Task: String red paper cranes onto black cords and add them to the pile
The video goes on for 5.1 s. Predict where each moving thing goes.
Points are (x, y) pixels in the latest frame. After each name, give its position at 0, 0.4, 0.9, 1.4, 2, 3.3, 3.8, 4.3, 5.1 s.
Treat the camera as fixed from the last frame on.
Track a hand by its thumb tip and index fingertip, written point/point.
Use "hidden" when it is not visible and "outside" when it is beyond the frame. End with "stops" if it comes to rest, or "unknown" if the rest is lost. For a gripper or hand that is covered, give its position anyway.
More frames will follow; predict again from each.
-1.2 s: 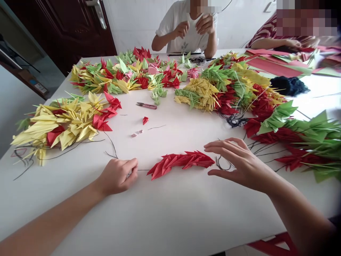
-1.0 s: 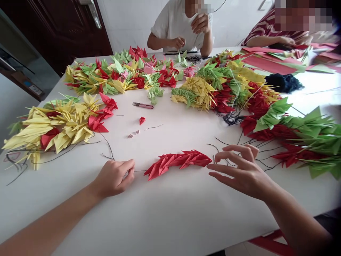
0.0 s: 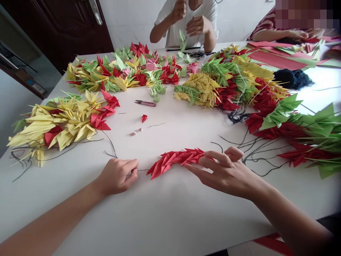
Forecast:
tightly packed string of red paper cranes: (178, 157) (174, 158) (168, 159) (175, 159) (186, 163) (327, 112) (320, 108) stops
left hand: (132, 169)/(130, 176) (132, 170)/(129, 176) (132, 170)/(130, 177) (134, 169)/(132, 176) (146, 207)/(143, 214) (138, 186)/(130, 194) (139, 192)/(135, 199) (140, 208)/(127, 211) (140, 201)/(135, 204)
right hand: (205, 165)/(188, 165) (183, 176)/(177, 165) (173, 179)/(168, 171) (168, 197)/(160, 195) (161, 183)/(150, 196) (261, 124)/(267, 126) (197, 191)/(188, 177) (112, 142)/(115, 143) unknown

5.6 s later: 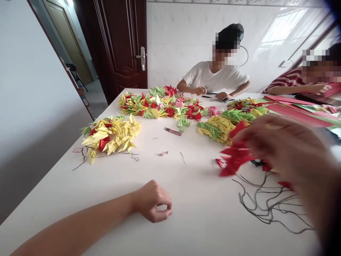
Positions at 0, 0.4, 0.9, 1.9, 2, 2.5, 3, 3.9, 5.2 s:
loosely spaced string of red paper cranes: hidden (179, 166) (180, 167) (184, 171) (184, 171) (184, 173) (183, 171) (178, 159) (172, 162)
small red folded paper piece: (172, 143) (172, 143) (172, 143) (197, 138) (194, 132) stops
left hand: (167, 207)/(163, 211) (170, 183)/(159, 193) (166, 193)/(168, 191) (164, 191)/(169, 193) (163, 191)/(169, 193) (164, 190)/(169, 193) (163, 175)/(168, 173) (163, 175)/(163, 163) (159, 178)/(166, 171)

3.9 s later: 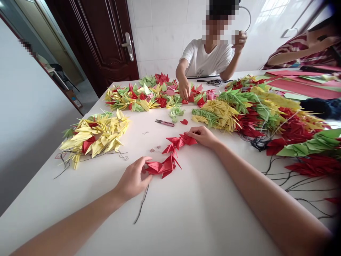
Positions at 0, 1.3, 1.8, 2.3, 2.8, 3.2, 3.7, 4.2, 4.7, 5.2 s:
loosely spaced string of red paper cranes: (172, 153) (163, 157) (172, 151) (173, 150) (173, 149) (174, 150) (173, 149) (174, 149) (170, 160) (171, 160)
left hand: (152, 174)/(152, 160) (148, 178)/(156, 169) (154, 184)/(155, 167) (154, 183)/(153, 172) (153, 183)/(154, 169) (154, 183)/(154, 170) (154, 182)/(153, 171) (154, 182)/(153, 170) (153, 185)/(155, 166) (151, 170)/(150, 174)
right hand: (185, 133)/(193, 139) (153, 161)/(156, 156) (154, 156)/(153, 151) (153, 160)/(150, 154) (154, 157)/(154, 152) (154, 158)/(152, 154) (153, 157)/(151, 154) (152, 157)/(150, 155) (162, 137)/(158, 142) (187, 150)/(165, 151)

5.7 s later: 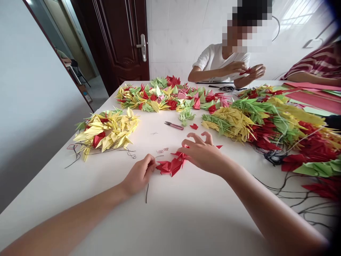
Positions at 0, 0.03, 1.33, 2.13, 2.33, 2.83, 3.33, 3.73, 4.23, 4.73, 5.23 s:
loosely spaced string of red paper cranes: (180, 159) (180, 158) (189, 158) (194, 157) (201, 154) (200, 153) (192, 155) stops
left hand: (155, 164)/(154, 168) (154, 164)/(153, 167) (165, 181)/(160, 166) (160, 178)/(161, 178) (162, 195)/(167, 193) (161, 172)/(160, 169) (160, 168)/(160, 165) (159, 163)/(159, 174) (161, 169)/(157, 176) (158, 165)/(154, 173) (159, 165)/(154, 173)
right hand: (190, 153)/(183, 154) (191, 152)/(185, 154) (179, 169)/(172, 162) (175, 167)/(177, 156) (175, 161)/(177, 161) (176, 162)/(177, 164) (174, 166)/(170, 166) (175, 165)/(172, 164) (177, 161)/(173, 160) (183, 155)/(177, 148) (184, 155)/(178, 150)

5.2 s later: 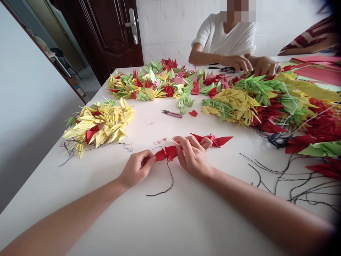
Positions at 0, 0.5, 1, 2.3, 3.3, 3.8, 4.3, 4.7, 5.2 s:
loosely spaced string of red paper cranes: (189, 145) (191, 144) (192, 144) (191, 144) (189, 144) (189, 145) (189, 146) (184, 147) (182, 147)
left hand: (156, 157)/(151, 165) (158, 156)/(150, 166) (157, 156)/(148, 167) (155, 156)/(147, 167) (155, 159)/(153, 169) (161, 164)/(161, 155) (155, 162)/(157, 160) (157, 176)/(159, 174) (158, 163)/(149, 167)
right hand: (182, 145)/(175, 140) (179, 146)/(173, 143) (182, 143)/(178, 142) (183, 142)/(180, 144) (168, 174)/(160, 165) (170, 179)/(160, 179) (181, 156)/(172, 153) (175, 152)/(170, 150) (173, 151)/(168, 151)

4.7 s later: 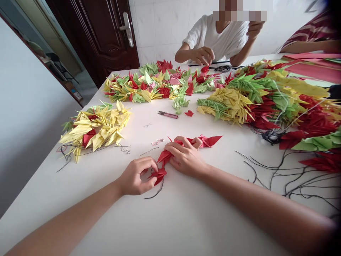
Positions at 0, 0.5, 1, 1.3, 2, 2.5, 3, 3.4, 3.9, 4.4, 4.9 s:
loosely spaced string of red paper cranes: (180, 148) (178, 148) (177, 148) (177, 149) (175, 149) (174, 148) (173, 149) (173, 149) (173, 148) (171, 148) (170, 148)
left hand: (154, 178)/(156, 175) (155, 165)/(147, 169) (154, 161)/(155, 162) (157, 165)/(159, 161) (157, 166)/(160, 161) (158, 171)/(161, 165) (160, 173)/(159, 161) (159, 175)/(158, 160) (152, 166)/(159, 162) (151, 156)/(151, 164) (151, 156)/(146, 168)
right hand: (172, 153)/(166, 151) (169, 152)/(164, 152) (170, 153)/(161, 154) (167, 156)/(161, 150) (162, 170)/(167, 165) (162, 171)/(169, 165) (170, 162)/(171, 165) (165, 160)/(169, 163) (168, 158)/(171, 164) (172, 150)/(173, 155) (174, 148)/(175, 153)

